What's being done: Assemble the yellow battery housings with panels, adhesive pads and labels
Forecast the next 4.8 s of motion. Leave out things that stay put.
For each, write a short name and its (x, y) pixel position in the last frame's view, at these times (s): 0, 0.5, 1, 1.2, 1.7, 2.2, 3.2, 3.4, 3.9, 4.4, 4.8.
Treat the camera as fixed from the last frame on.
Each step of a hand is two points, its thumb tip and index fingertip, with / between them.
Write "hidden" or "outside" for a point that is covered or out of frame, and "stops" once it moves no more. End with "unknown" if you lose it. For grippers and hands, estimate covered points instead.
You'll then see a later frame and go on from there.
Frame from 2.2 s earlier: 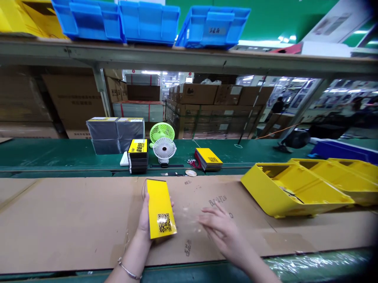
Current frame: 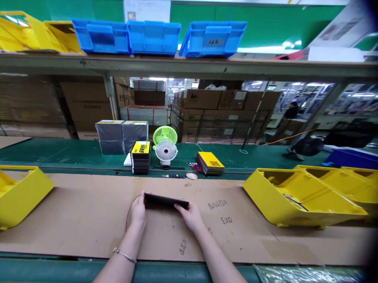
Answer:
yellow QR-code panel with black back and wire: (167, 202) (167, 202) (169, 198) (169, 198) (170, 197) (174, 194) (206, 170) (200, 173) (170, 173) (173, 178) (168, 188)
yellow battery housing with circuit board: (17, 195) (17, 195) (17, 195) (17, 195) (17, 195) (17, 195) (144, 214) (160, 214) (180, 221) (180, 221) (187, 223)
left hand: (144, 191)/(149, 193) (142, 192)/(148, 192) (149, 188)/(147, 183) (144, 181)/(142, 177) (143, 182)/(140, 177) (122, 199)/(126, 190) (125, 190)/(123, 174) (135, 184)/(136, 176) (155, 177)/(156, 175) (154, 181)/(157, 180) (155, 189)/(163, 179)
right hand: (177, 203)/(176, 204) (176, 205)/(175, 205) (177, 203)/(177, 200) (176, 203)/(175, 202) (177, 202)/(176, 200) (181, 202)/(180, 200) (214, 182)/(214, 179) (211, 180)/(210, 180) (184, 173)/(182, 170) (189, 178)/(189, 158) (178, 188)/(168, 178)

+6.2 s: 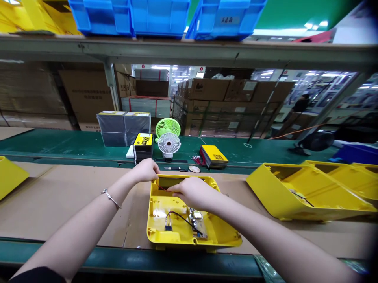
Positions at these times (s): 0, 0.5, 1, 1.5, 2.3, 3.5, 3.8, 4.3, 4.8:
yellow QR-code panel with black back and wire: (172, 183) (180, 184) (180, 179) (180, 182) (180, 185) (182, 186) (182, 186) (182, 185) (201, 191)
yellow battery housing with circuit board: (190, 216) (193, 217) (180, 194) (182, 195) (181, 200) (183, 201) (182, 202) (182, 201) (204, 206)
yellow label with black Chinese lettering: (143, 139) (143, 139) (143, 139) (143, 139) (143, 139) (144, 141) (143, 142) (143, 138) (163, 210)
left hand: (157, 179)/(160, 178) (155, 179)/(159, 178) (150, 195)/(163, 186) (168, 166)/(165, 166) (164, 169)/(163, 169) (140, 154)/(141, 147) (137, 150)/(136, 139) (133, 141)/(137, 137) (166, 168)/(163, 150)
right hand: (174, 193)/(168, 191) (199, 177)/(199, 181) (205, 197)/(201, 196) (190, 172)/(191, 166) (194, 171)/(191, 169) (194, 169)/(192, 173) (193, 171)/(191, 173) (193, 172)/(191, 171) (201, 166)/(199, 167)

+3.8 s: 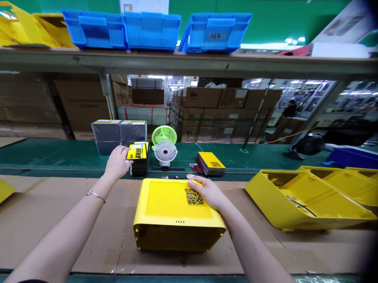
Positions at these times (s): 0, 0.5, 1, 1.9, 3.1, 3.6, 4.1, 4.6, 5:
yellow QR-code panel with black back and wire: (178, 199) (178, 198) (198, 205) (177, 201) (177, 201) (177, 201) (177, 201) hidden hidden
yellow battery housing with circuit board: (178, 217) (178, 216) (201, 222) (178, 222) stops
yellow label with black Chinese lettering: (138, 152) (137, 148) (154, 237) (181, 255) (159, 216) (141, 207) (140, 209) (187, 199) (178, 198)
white 3M backing sheet: hidden hidden (155, 236) (183, 252) (178, 244) hidden hidden hidden hidden
left hand: (131, 160)/(130, 149) (126, 152)/(130, 147) (158, 184)/(155, 163) (174, 216)/(207, 224) (143, 190)/(181, 190) (122, 177)/(153, 169) (116, 179)/(145, 166) (177, 232)/(153, 169) (172, 224)/(171, 185)
right hand: (189, 182)/(188, 184) (189, 183)/(188, 182) (197, 178)/(195, 178) (197, 211)/(190, 204) (204, 243)/(214, 260) unknown

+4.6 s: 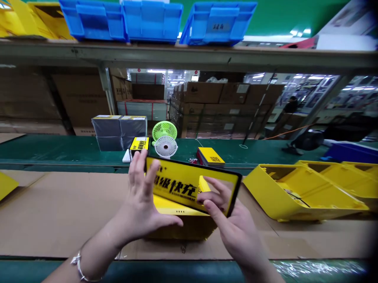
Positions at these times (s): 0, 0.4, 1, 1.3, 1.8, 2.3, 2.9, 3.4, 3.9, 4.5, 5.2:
yellow battery housing with circuit board: (180, 216) (180, 216) (180, 216) (180, 216) (180, 216) (180, 216) (180, 216) (178, 210) (220, 195) (254, 192) (303, 185)
yellow label with black Chinese lettering: (189, 187) (179, 188) (181, 189) (180, 191) (179, 192) (178, 191) (177, 191) (178, 182) hidden hidden hidden
yellow battery housing with circuit board: (298, 193) (298, 193) (298, 193) (298, 193) (298, 193) (298, 193) (298, 193) (298, 193) (298, 193) (317, 186) (352, 175)
yellow battery housing with circuit board: (341, 180) (341, 180) (341, 180) (341, 180) (341, 180) (341, 180) (341, 180) (341, 180) (341, 180) (341, 180) outside
left hand: (179, 218)/(156, 161) (173, 213)/(172, 177) (178, 215)/(178, 180) (171, 212)/(173, 180) (168, 199)/(165, 174) (161, 201)/(160, 174) (157, 202)/(157, 177) unknown
right hand: (207, 202)/(206, 180) (206, 202)/(204, 182) (212, 206)/(207, 192) (210, 207)/(205, 189) (190, 174)/(187, 172) (198, 195)/(199, 172) (203, 202)/(199, 180) (212, 220)/(206, 217) (196, 215)/(195, 197) (240, 212)/(243, 198) (267, 195)/(278, 185)

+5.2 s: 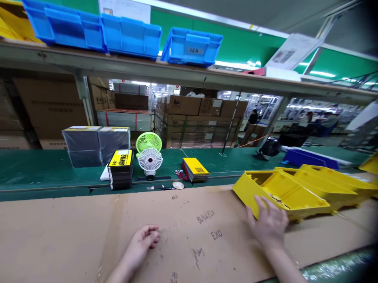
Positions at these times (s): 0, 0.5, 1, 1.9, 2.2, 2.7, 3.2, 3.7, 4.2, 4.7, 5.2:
yellow battery housing with circuit board: (278, 195) (269, 195) stops
yellow QR-code panel with black back and wire: (196, 166) (194, 164) (195, 164) (194, 164) (193, 165) (194, 165) (193, 165) (199, 162) (197, 172) (179, 179) (126, 225)
yellow QR-code panel with black back and wire: hidden hidden hidden hidden hidden hidden hidden (201, 165) (198, 173) (183, 180) (129, 225)
yellow battery housing with circuit board: (319, 189) (286, 190) stops
yellow battery housing with circuit board: (348, 183) (298, 177) stops
left hand: (158, 230)/(159, 228) (157, 227)/(159, 226) (157, 226)/(158, 225) (157, 228)/(158, 225) (157, 229)/(158, 226) (157, 228)/(158, 226) (157, 228)/(158, 226) (157, 228)/(158, 226) (157, 228)/(158, 226) (164, 245)/(166, 231) (128, 219)/(141, 213)
right hand: (248, 206)/(257, 195) (193, 173)/(195, 168) (192, 173)/(194, 173) (188, 173)/(191, 171) (187, 174)/(189, 170) (193, 178)/(187, 172) (194, 177)/(189, 173) (213, 161)/(213, 159) (212, 159)/(211, 156) (205, 185)/(201, 175) (144, 250)/(142, 229)

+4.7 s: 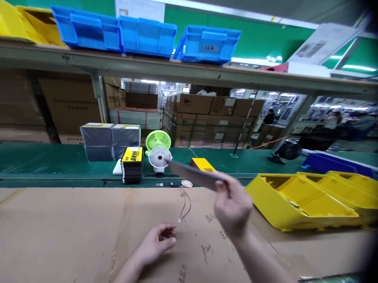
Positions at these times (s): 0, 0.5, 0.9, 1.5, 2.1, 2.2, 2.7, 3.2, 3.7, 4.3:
yellow QR-code panel with black back and wire: (197, 175) (142, 215) (149, 217) (160, 206) (193, 179) (192, 179) (200, 174) (210, 168) (206, 168) (208, 174)
yellow QR-code panel with black back and wire: (197, 178) (143, 216) (147, 219) (147, 216) (150, 213) (150, 213) (147, 211) (147, 207) (147, 210) (158, 225)
left hand: (175, 239)/(176, 227) (141, 211)/(153, 207) (149, 218)/(154, 207) (141, 212)/(149, 204) (141, 208)/(148, 204) (140, 207)/(149, 204) (136, 204)/(150, 204) (136, 204)/(150, 202) (138, 204)/(151, 203) (151, 232)/(160, 210)
right hand: (220, 184)/(215, 173) (158, 240)/(155, 221) (162, 252)/(158, 225) (180, 229)/(169, 213) (213, 184)/(210, 180) (212, 182)/(210, 178) (222, 178)/(221, 179) (234, 174)/(230, 175) (219, 175)/(222, 176) (169, 196)/(168, 191)

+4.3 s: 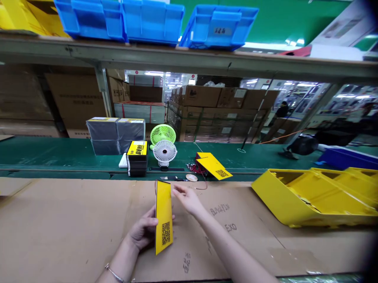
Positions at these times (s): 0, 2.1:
right hand: (175, 189)/(174, 184) (177, 241)/(168, 220)

